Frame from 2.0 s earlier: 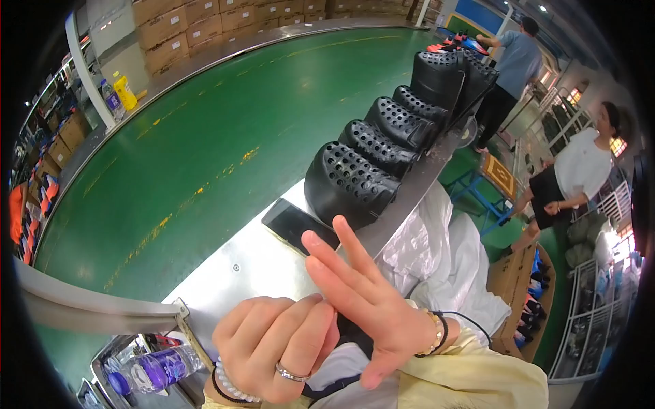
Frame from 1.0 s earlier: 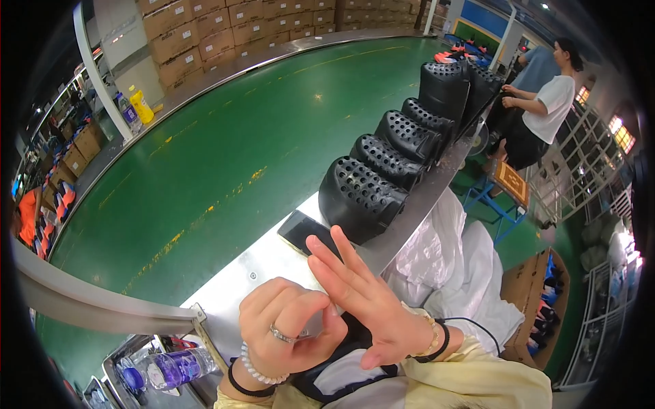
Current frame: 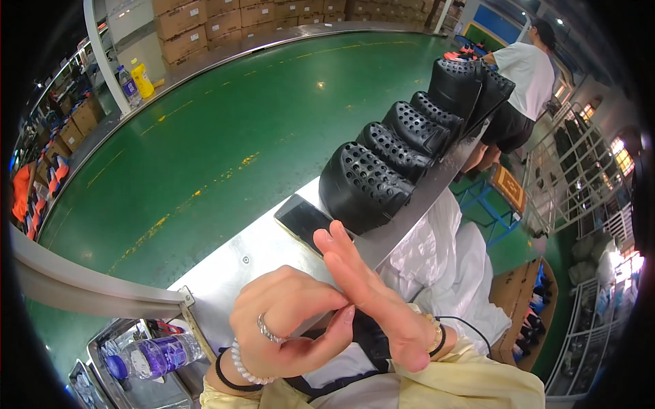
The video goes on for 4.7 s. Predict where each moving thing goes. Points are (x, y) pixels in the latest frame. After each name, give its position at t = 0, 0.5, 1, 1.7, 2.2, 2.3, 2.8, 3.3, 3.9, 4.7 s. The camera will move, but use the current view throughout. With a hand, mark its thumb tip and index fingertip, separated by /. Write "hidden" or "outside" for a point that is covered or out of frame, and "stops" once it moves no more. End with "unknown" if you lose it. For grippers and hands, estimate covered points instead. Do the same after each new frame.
left hand: (344, 306)/(339, 299) (323, 299)/(332, 297) (313, 286)/(312, 280) (333, 303)/(327, 293) (318, 303)/(319, 296) (320, 301)/(321, 294) (328, 302)/(328, 289) (340, 309)/(335, 295) (336, 309)/(335, 295) (319, 299)/(324, 281)
right hand: (430, 384)/(324, 245) (339, 378)/(320, 250) (333, 382)/(317, 247) (379, 389)/(313, 248) (324, 378)/(314, 252) unknown

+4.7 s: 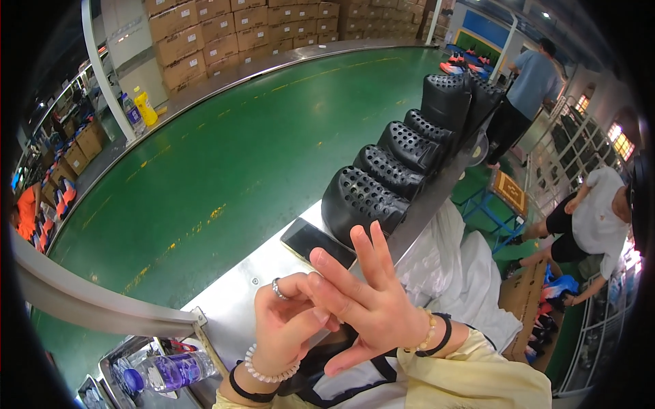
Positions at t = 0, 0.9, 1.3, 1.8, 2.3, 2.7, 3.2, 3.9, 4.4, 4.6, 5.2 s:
left hand: (322, 311)/(326, 295) (339, 323)/(337, 314) (338, 316)/(344, 300) (340, 306)/(350, 303) (333, 314)/(336, 305) (326, 330)/(315, 317) (334, 331)/(291, 369) (337, 327)/(302, 355) (336, 331)/(315, 351) stops
right hand: (324, 372)/(306, 275) (378, 394)/(315, 275) (359, 382)/(317, 282) unknown

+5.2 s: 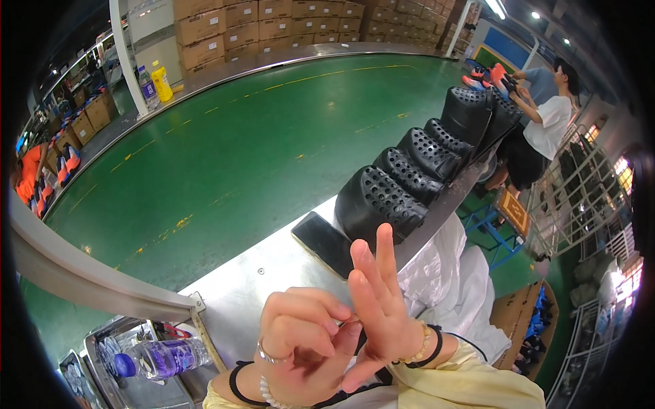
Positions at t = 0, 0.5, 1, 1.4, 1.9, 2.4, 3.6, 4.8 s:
left hand: (365, 329)/(343, 344) (350, 317)/(347, 310) (333, 305)/(336, 300) (336, 313)/(339, 305) (325, 305)/(340, 301) (348, 295)/(355, 290) (352, 300)/(365, 291) (353, 296)/(359, 290)

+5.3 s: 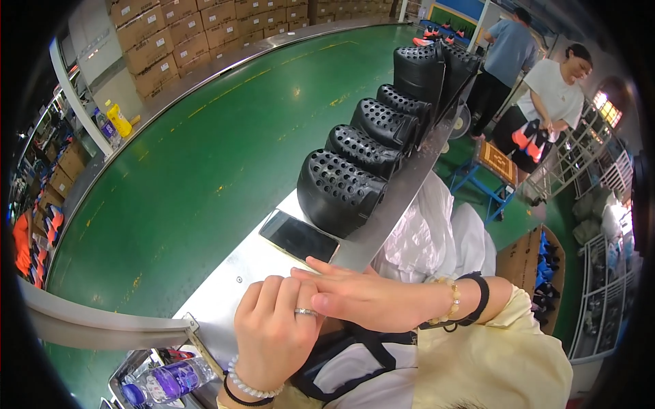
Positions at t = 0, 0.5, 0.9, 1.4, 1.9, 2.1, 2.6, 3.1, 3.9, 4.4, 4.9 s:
left hand: (307, 300)/(305, 290) (294, 291)/(292, 285) (310, 299)/(309, 291) (310, 300)/(307, 289) (300, 289)/(297, 283) (290, 296)/(287, 287) (298, 302)/(301, 296) (300, 300)/(300, 291) (286, 300)/(282, 292) (289, 296)/(289, 291) (288, 299)/(288, 292)
right hand: (316, 301)/(296, 283) (345, 294)/(302, 273) (331, 305)/(299, 276) (314, 309)/(296, 271) (318, 324)/(301, 259) (332, 340)/(294, 261) (334, 353)/(290, 265) (310, 340)/(294, 258) (309, 348)/(285, 258) (311, 343)/(285, 256) (296, 345)/(284, 259)

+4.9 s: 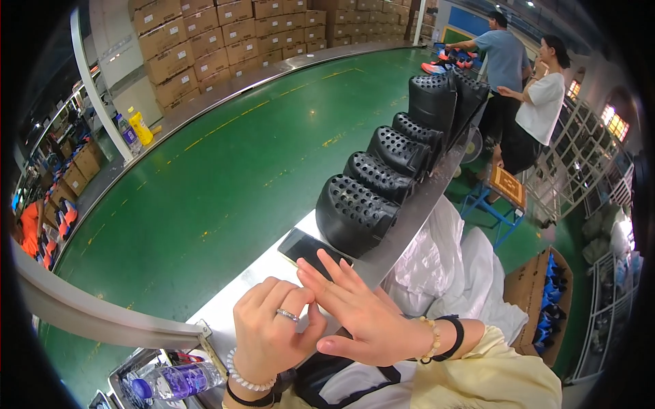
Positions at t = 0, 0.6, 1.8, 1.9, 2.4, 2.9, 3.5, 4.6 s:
left hand: (306, 307)/(308, 300) (307, 301)/(304, 295) (300, 298)/(297, 288) (299, 294)/(295, 285) (308, 314)/(301, 303) (302, 308)/(296, 301) (301, 302)/(302, 290) (305, 305)/(306, 295)
right hand: (312, 347)/(306, 270) (322, 347)/(304, 263) (302, 360)/(304, 257) (310, 372)/(305, 257) unknown

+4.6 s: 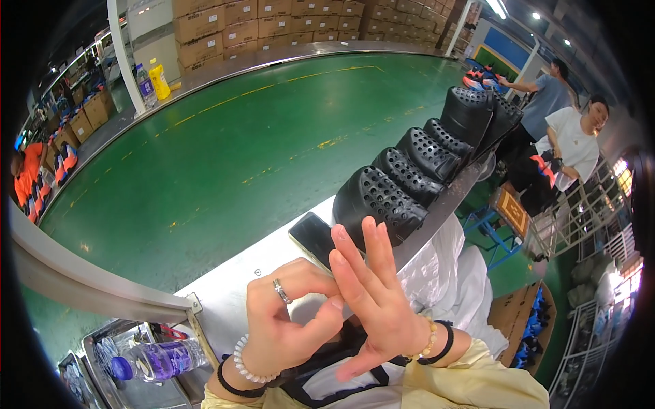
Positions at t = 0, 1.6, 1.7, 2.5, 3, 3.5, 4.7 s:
left hand: (333, 302)/(337, 291) (332, 313)/(336, 296) (330, 312)/(335, 294) (336, 314)/(340, 301) (331, 309)/(339, 295) (341, 310)/(347, 291) (339, 314)/(345, 299)
right hand: (329, 378)/(333, 251) (345, 387)/(317, 268) (341, 384)/(316, 269) (389, 398)/(313, 264) (340, 373)/(322, 265) (384, 392)/(322, 263) (345, 386)/(324, 273)

